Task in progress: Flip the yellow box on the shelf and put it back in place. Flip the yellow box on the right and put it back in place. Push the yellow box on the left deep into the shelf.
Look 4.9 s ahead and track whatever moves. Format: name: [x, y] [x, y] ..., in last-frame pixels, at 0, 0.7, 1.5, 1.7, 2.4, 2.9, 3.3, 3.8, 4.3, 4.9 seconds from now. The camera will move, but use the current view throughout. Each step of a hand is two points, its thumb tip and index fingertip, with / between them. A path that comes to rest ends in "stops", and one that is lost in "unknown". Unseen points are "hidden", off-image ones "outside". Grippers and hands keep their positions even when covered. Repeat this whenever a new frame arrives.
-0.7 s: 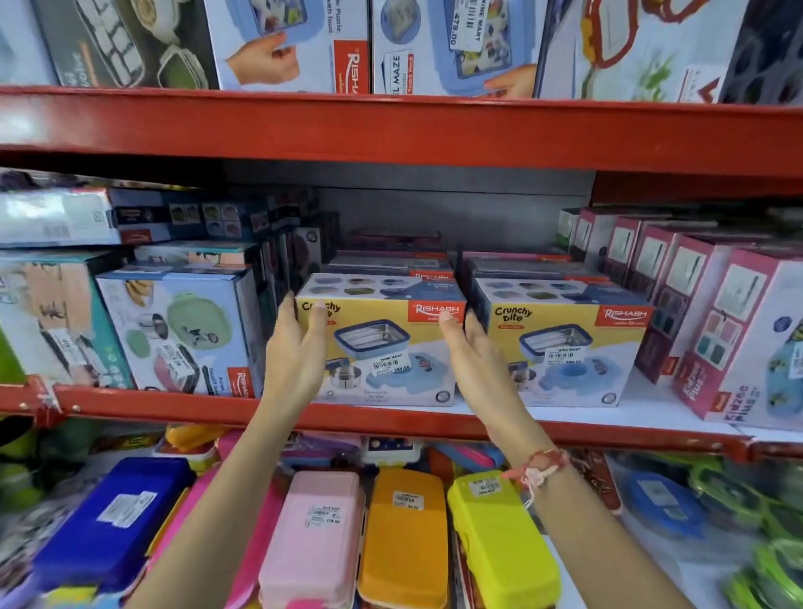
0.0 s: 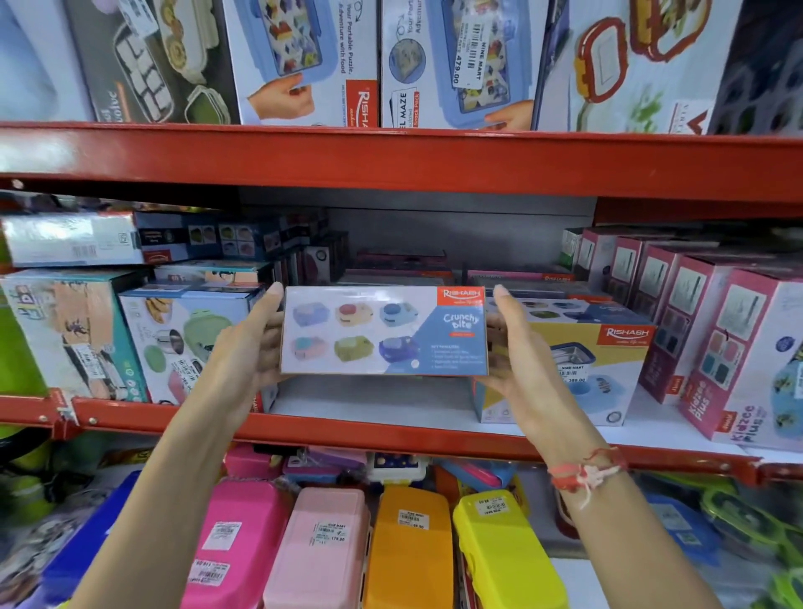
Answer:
yellow and dark purple Crunchy Bite box: [384, 330] [386, 336] [382, 354] stops
yellow and dark purple Crunchy Bite box: [571, 362] [571, 362] [571, 362] [571, 362] [571, 362] [575, 357] [603, 362] [570, 360] stops
left hand: [282, 288]/[309, 317] [304, 385]/[303, 323] [307, 396]/[301, 348] [310, 387]/[299, 348] [490, 366]/[484, 357] [466, 314]/[494, 345] [511, 336]/[509, 336] [501, 387]/[485, 338] [491, 401]/[484, 352] [416, 384]/[423, 362]
right hand: [490, 296]/[458, 323] [448, 349]/[462, 290] [433, 380]/[464, 310] [431, 382]/[462, 319] [639, 375]/[643, 355] [689, 324]/[636, 349] [683, 301]/[660, 308] [630, 370]/[647, 328] [623, 387]/[657, 346] [560, 385]/[556, 363]

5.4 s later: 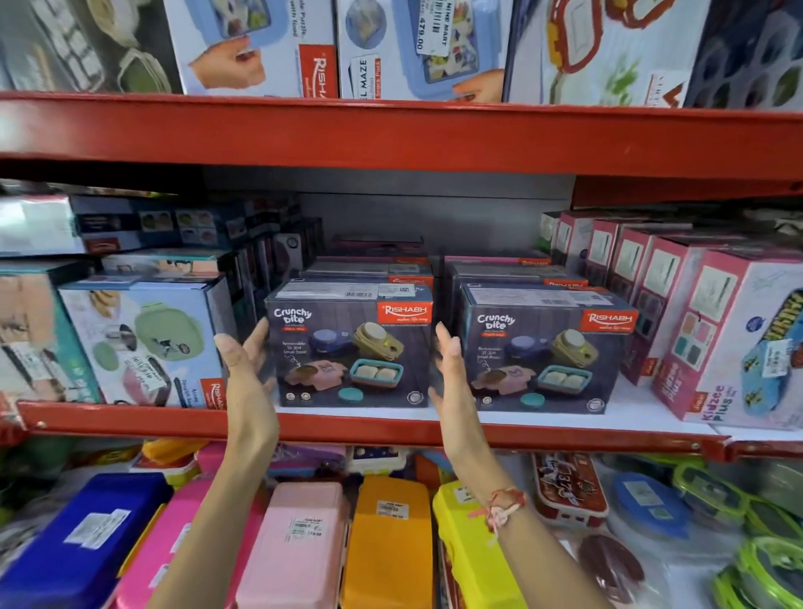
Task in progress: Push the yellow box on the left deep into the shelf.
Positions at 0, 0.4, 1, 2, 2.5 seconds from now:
yellow and dark purple Crunchy Bite box: [545, 350] [545, 350] [545, 350] [560, 358] [561, 364]
right hand: [444, 346]/[433, 316] [452, 363]/[430, 330] [457, 374]/[433, 337] [657, 363]/[640, 337] [659, 388]/[651, 352]

